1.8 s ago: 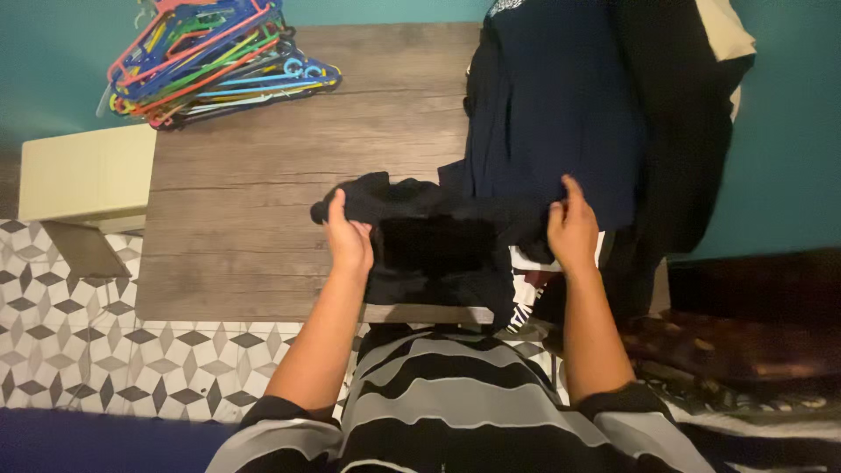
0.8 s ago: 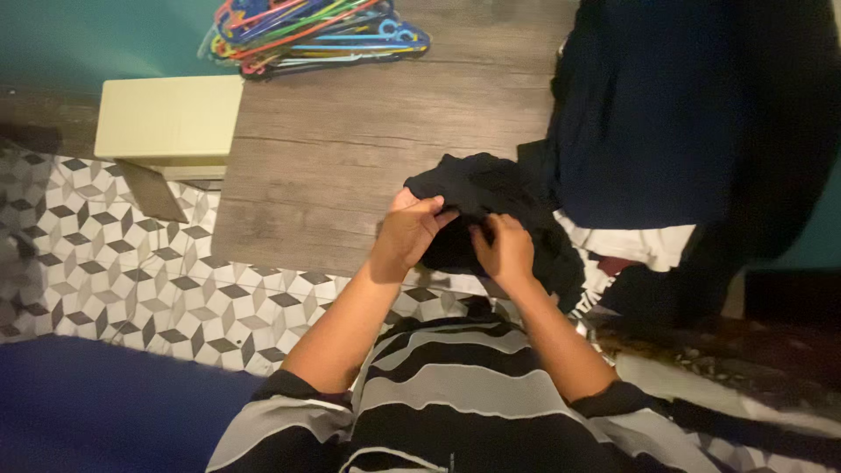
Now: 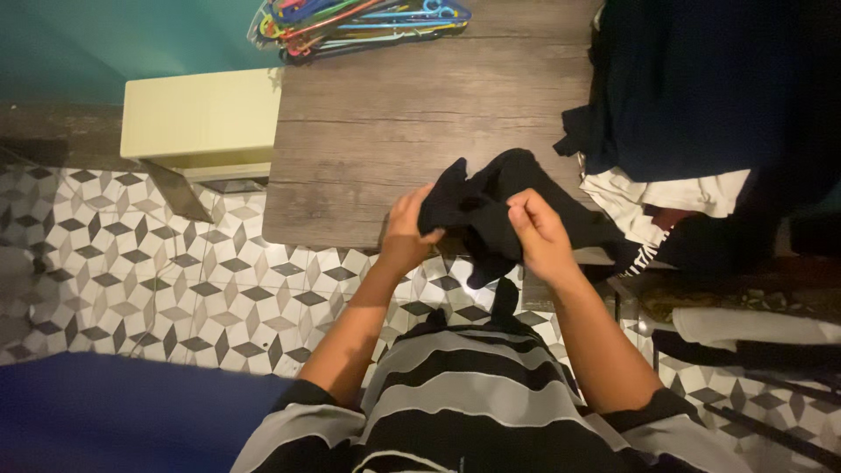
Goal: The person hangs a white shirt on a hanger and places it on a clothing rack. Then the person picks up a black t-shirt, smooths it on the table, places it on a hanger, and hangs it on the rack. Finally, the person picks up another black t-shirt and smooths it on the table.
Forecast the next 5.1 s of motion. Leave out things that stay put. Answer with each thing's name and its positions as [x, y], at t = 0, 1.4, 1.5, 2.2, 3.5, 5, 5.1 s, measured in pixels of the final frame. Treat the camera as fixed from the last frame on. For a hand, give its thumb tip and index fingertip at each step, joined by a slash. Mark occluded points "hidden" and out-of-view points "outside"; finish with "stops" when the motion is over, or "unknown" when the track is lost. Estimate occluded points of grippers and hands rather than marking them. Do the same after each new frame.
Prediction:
black t-shirt with white logo: [499, 213] [474, 239] [463, 240] [417, 259] [492, 228] [483, 240] [484, 224]
left hand: [436, 230]/[428, 191] [364, 244]/[375, 245] [338, 235]/[349, 234] [364, 249]/[364, 247] [378, 175]/[376, 180] [366, 188]/[371, 180] [320, 159]/[327, 157]
right hand: [512, 211]/[509, 213] [580, 224]/[590, 216] [567, 231]/[572, 221] [474, 250]/[475, 245] [653, 180]/[650, 186] [625, 203]/[627, 192] [677, 189]/[679, 182]

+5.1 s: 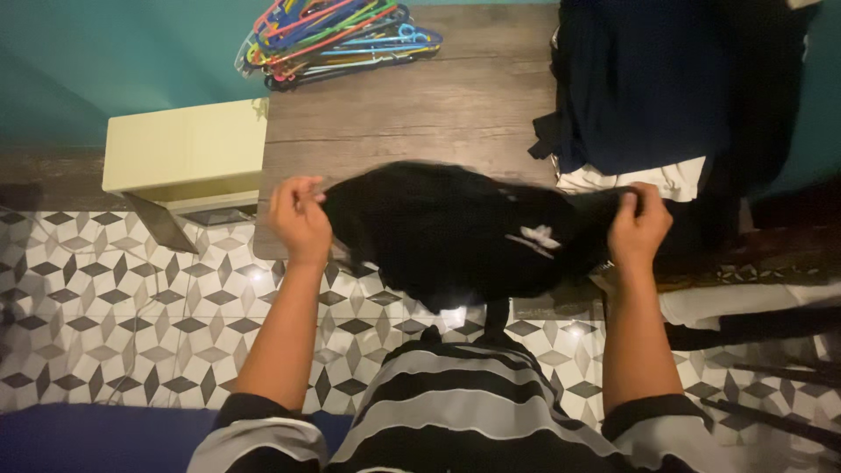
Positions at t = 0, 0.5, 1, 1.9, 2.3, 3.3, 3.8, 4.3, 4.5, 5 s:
black t-shirt with white logo: [460, 234] [503, 242] [517, 225] [500, 246] [496, 235] [491, 227] [480, 226] [473, 264] [464, 257] [460, 251]
left hand: [301, 182]/[308, 180] [471, 275]/[462, 228] [453, 238]/[448, 213] [403, 250]/[399, 236] [379, 197]/[383, 199] [377, 192]/[365, 171] [356, 191]/[359, 183] [358, 233]/[354, 235] [337, 205]/[340, 215] [319, 206]/[320, 214]
right hand: [630, 191]/[630, 184] [532, 201]/[531, 193] [607, 165]/[603, 164] [625, 181]/[622, 179] [649, 170]/[649, 167] [650, 162]/[651, 159] [645, 167]/[643, 161] [586, 230]/[587, 224] [588, 225]/[589, 219] [594, 226]/[594, 220]

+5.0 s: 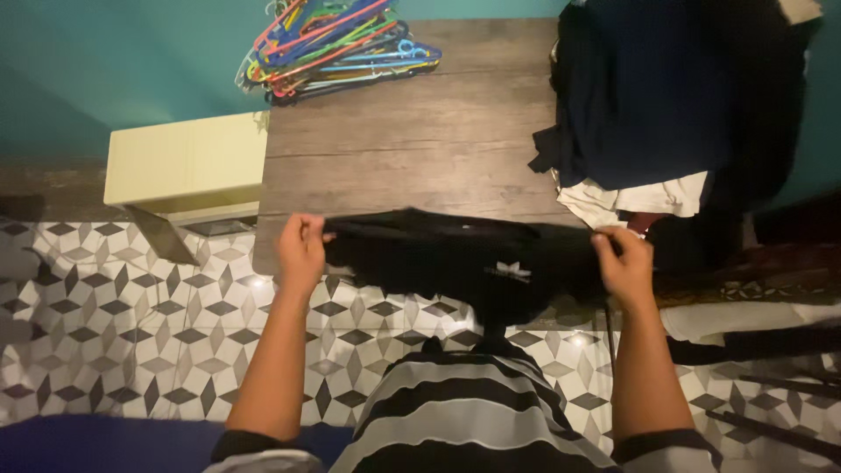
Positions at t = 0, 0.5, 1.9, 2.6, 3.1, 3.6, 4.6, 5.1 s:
black t-shirt with white logo: [460, 263] [448, 215] [435, 193] [450, 178] [451, 182] [450, 188] [448, 201] [440, 212]
left hand: [319, 219]/[321, 226] [320, 146]/[315, 152] [364, 148]/[352, 140] [368, 268]/[358, 268] [367, 252]/[358, 256] [331, 252]/[335, 251] [340, 191]/[339, 205] [391, 182]/[375, 163]
right hand: [597, 237]/[596, 230] [620, 174]/[619, 169] [498, 138]/[507, 124] [516, 283]/[527, 289] [521, 280]/[528, 279] [562, 280]/[570, 281] [568, 232]/[573, 238] [477, 182]/[490, 160]

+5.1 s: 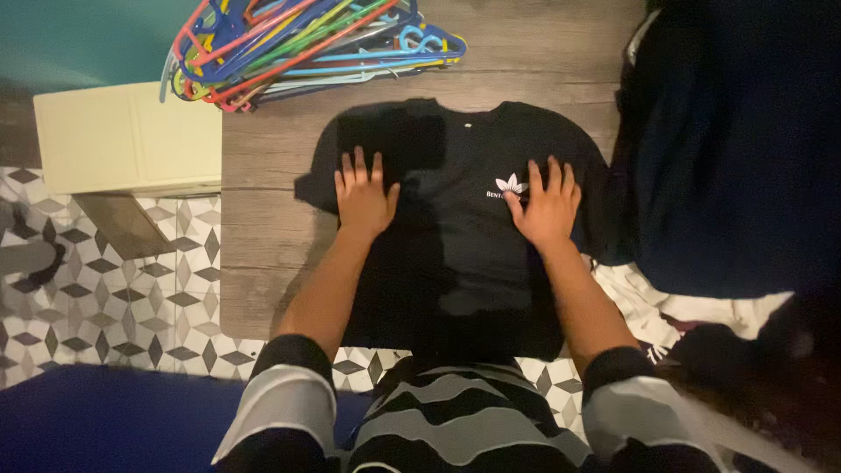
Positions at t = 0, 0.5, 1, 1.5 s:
black t-shirt with white logo: [455, 230] [452, 217] [459, 210] [458, 212]
left hand: [395, 183]/[375, 152] [366, 172]/[341, 143] [298, 140]/[283, 135] [371, 262]/[353, 236]
right hand: [509, 194]/[533, 164] [536, 184]/[550, 158] [650, 162]/[661, 158] [493, 300]/[506, 272]

